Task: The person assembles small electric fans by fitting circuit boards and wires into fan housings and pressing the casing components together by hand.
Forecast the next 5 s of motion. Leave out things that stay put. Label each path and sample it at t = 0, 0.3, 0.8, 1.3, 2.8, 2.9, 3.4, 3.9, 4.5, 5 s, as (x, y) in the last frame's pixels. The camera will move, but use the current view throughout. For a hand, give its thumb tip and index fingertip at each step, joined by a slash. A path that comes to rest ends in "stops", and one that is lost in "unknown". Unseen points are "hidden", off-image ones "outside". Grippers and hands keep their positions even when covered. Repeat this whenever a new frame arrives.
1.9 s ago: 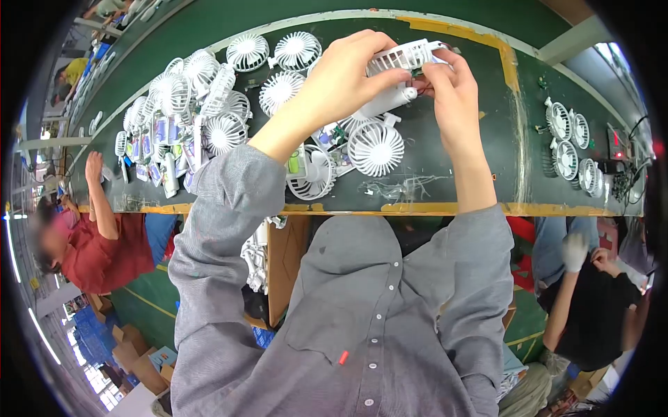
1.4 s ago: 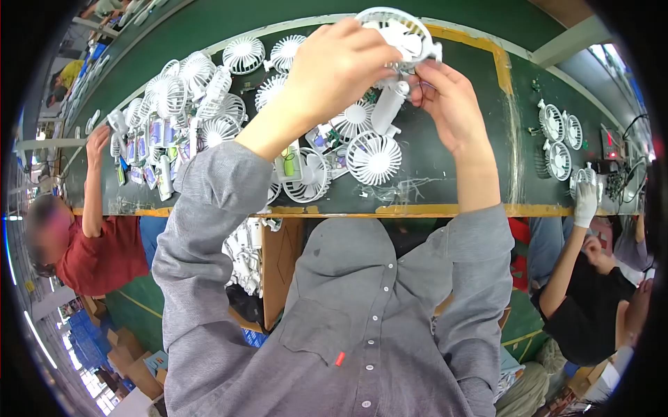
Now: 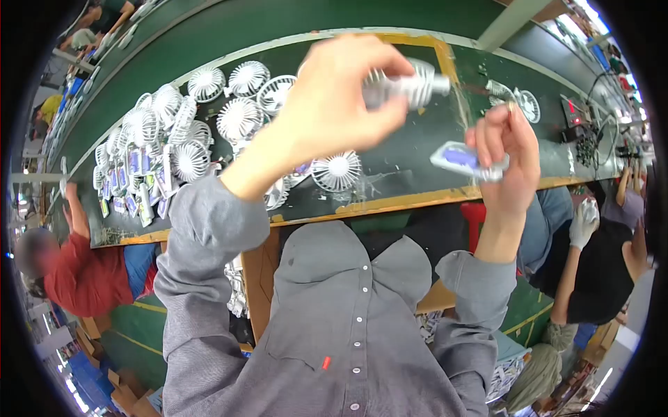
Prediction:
white fan head with wired circuit board: (402, 85) (426, 164) (441, 257) (428, 260) (508, 128) (522, 143) stops
white fan handle with purple battery: (468, 161) (478, 263) (457, 301) hidden hidden hidden hidden hidden hidden hidden
white fan head with wired circuit board: hidden (328, 79) (328, 79) (328, 79) (308, 66) (340, 69) (397, 175) (429, 257) (449, 273) (466, 221)
white fan handle with purple battery: hidden (354, 84) (354, 84) (354, 84) (333, 115) (368, 126) (459, 279) (446, 313) hidden hidden
left hand: (397, 97)/(401, 61) (467, 224)/(492, 212) (447, 233)/(454, 224) (393, 193)/(409, 184) (322, 67)/(320, 63) (357, 76)/(353, 70) (452, 243)/(470, 235) (432, 285)/(445, 277) (430, 224)/(445, 210) (381, 166)/(368, 115)
right hand: (511, 112)/(486, 118) (490, 216)/(477, 234) (489, 278)/(480, 299) (443, 324)/(446, 319) (493, 129)/(503, 116) (485, 126)/(496, 110) (467, 240)/(453, 245) (447, 294)/(446, 302) (437, 309)/(473, 294) (501, 220)/(478, 198)

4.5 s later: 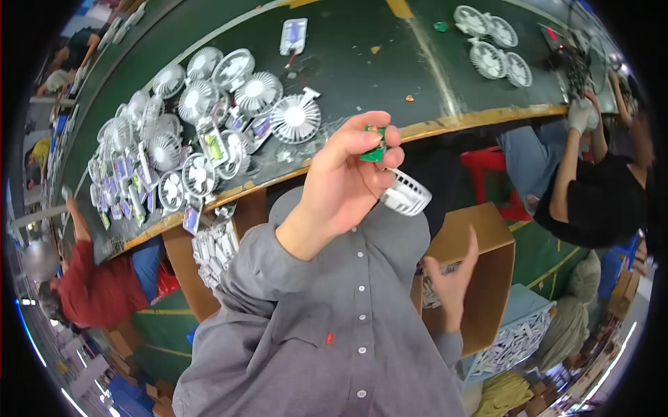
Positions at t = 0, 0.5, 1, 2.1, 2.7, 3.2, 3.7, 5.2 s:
white fan head with wired circuit board: (405, 193) (438, 145) (461, 67) (467, 46) (467, 46) (467, 46) hidden hidden
white fan head with wired circuit board: (295, 118) (295, 118) (295, 118) hidden hidden (394, 216) (350, 210) (487, 53)
white fan handle with purple battery: (293, 36) (293, 36) (293, 36) (417, 217) (408, 229) (414, 286) hidden hidden
left hand: (365, 137)/(381, 118) (324, 102)/(298, 57) (307, 106)/(294, 72) (372, 195)/(400, 162) (364, 209)/(367, 204) (394, 260)/(393, 253) (310, 170)/(317, 156) (255, 78)/(247, 59)
right hand: (434, 258)/(474, 236) (478, 135)/(446, 117) (459, 74)/(467, 71) (398, 181)/(388, 190) (378, 207)/(381, 222) (413, 257)/(414, 274) (461, 296)/(473, 286) (439, 66)/(455, 42)

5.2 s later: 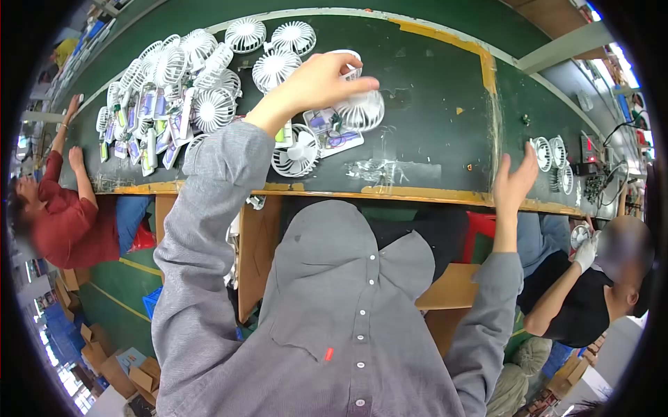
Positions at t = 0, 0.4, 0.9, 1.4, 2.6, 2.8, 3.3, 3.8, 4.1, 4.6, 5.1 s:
white fan head with wired circuit board: (344, 65) (424, 48) (453, 33) (370, 28) (438, 98) stops
white fan handle with purple battery: hidden hidden (431, 138) (427, 114) (375, 76) (367, 71) stops
white fan head with wired circuit board: (359, 108) (388, 111) (432, 133) (451, 144) (482, 190) (477, 225) (442, 164) (471, 192) (435, 214) (385, 242) (392, 242)
white fan handle with purple battery: (340, 141) (340, 141) (414, 169) hidden (500, 147) (479, 172) (458, 229) (432, 240) (432, 260) (434, 311) (431, 364)
left hand: (365, 90)/(358, 63) (417, 57)/(426, 26) (456, 57)/(457, 18) (393, 43)/(393, 26) (400, 89)/(413, 68) (469, 168)/(498, 142) (489, 198)/(493, 191) (451, 223)/(480, 173) (446, 249)/(478, 238) (428, 297)/(435, 289) (408, 294)/(414, 290)
right hand: (508, 156)/(529, 143) (448, 180)/(464, 153) (437, 133)/(448, 118) (449, 132)/(468, 113) (514, 154)/(505, 152) (509, 178)/(495, 179) (482, 217)/(492, 210) (456, 226)/(451, 218) (464, 251)/(449, 250) (451, 289)/(443, 293) (459, 358)/(458, 362)

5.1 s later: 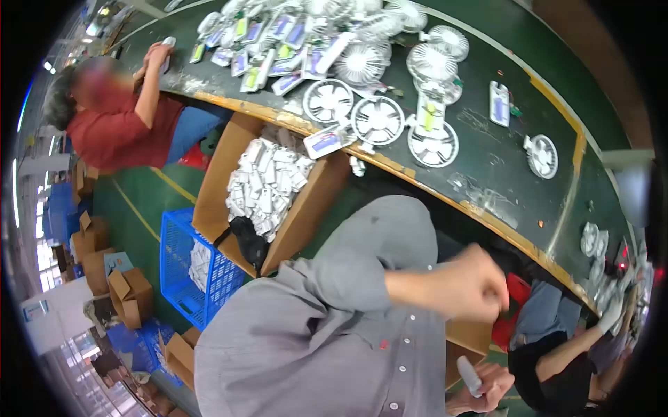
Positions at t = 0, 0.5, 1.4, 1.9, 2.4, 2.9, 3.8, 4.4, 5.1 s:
white fan head with wired circuit board: (542, 156) (542, 156) (542, 156) (542, 156) (566, 188) (554, 193) (522, 205) (535, 297) (559, 264)
white fan handle with purple battery: (500, 103) (500, 103) (512, 99) (527, 149) (535, 225) (525, 321) (455, 359) hidden hidden
white fan head with wired circuit board: (496, 249) (519, 242) (556, 242) (586, 224) stops
left hand: (493, 303)/(496, 302) (512, 176)/(534, 166) (508, 144)/(526, 123) (509, 121)/(511, 116) (581, 250)/(591, 236) (542, 297)/(563, 302) (524, 235)/(539, 228) (569, 277)/(588, 227) (463, 89)/(443, 39)
right hand: (492, 378)/(486, 382) (434, 357)/(449, 355) (566, 260)/(567, 249) (569, 224)/(585, 218) (549, 245)/(567, 238) (553, 305)/(546, 306) (468, 352)/(462, 356) (539, 312)/(557, 276) (583, 272)/(574, 240)

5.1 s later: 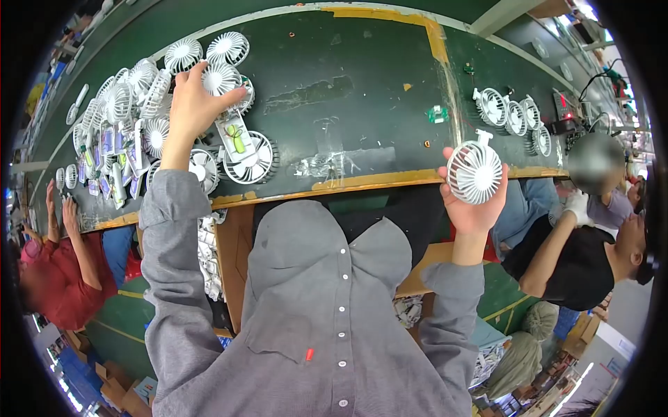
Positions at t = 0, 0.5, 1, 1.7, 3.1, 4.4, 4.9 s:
white fan head with wired circuit board: (474, 172) (463, 187) (516, 168) (512, 157) (554, 175) hidden hidden
white fan head with wired circuit board: (220, 79) (208, 63) (193, 48) outside (420, 193) (440, 240) (431, 242)
white fan handle with green battery: (236, 138) (250, 108) (267, 79) (521, 94) (481, 252) (442, 295) (433, 307)
left hand: (239, 91)/(201, 62) (232, 70)/(191, 46) (201, 46)/(182, 34) (411, 24)/outside (436, 213)/(425, 160) (431, 283)/(454, 277) (431, 262)/(441, 259)
right hand: (506, 166)/(466, 140) (499, 192)/(478, 166) (530, 170)/(533, 174) (528, 156)/(524, 168) (492, 247)/(492, 230) (448, 288)/(449, 294) (458, 298)/(456, 304)

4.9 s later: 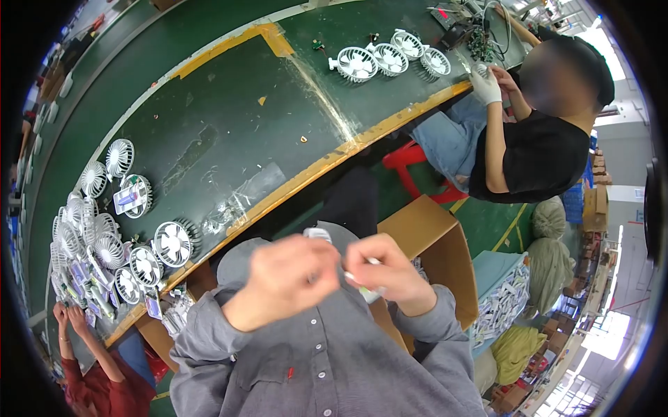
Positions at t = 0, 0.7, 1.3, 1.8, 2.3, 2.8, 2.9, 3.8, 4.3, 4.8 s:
white fan head with wired circuit board: (317, 236) (345, 251) (380, 127) (391, 83) (394, 87) (394, 87) (394, 87) (394, 87) (394, 87) hidden
white fan head with wired circuit board: (172, 244) (172, 244) (178, 245) (97, 224) (134, 209) (191, 202) (191, 201) (234, 197) (177, 219) (137, 237)
white fan handle with purple battery: hidden hidden hidden (129, 239) (172, 240) (219, 240) (219, 240) (278, 215) (232, 238) hidden
white fan head with round grille: (145, 265) (145, 265) (145, 265) (151, 259) (155, 315) (194, 312) (188, 317) (178, 155) (228, 95) (228, 95)
left hand: (316, 257)/(317, 251) (271, 217)/(274, 203) (192, 261)/(163, 233) (94, 240)/(107, 213) (141, 248)/(153, 206) (177, 274)/(164, 281) (175, 278)/(164, 282) (129, 188)/(135, 179) (182, 208)/(164, 193) (218, 282)/(213, 281)
right hand: (361, 279)/(368, 284) (373, 262)/(357, 230) (374, 143)/(379, 136) (364, 94)/(374, 76) (206, 194)/(210, 193) (211, 205)/(214, 216) (211, 207)/(213, 219) (268, 195)/(258, 189) (218, 222)/(209, 206) (148, 248)/(147, 243)

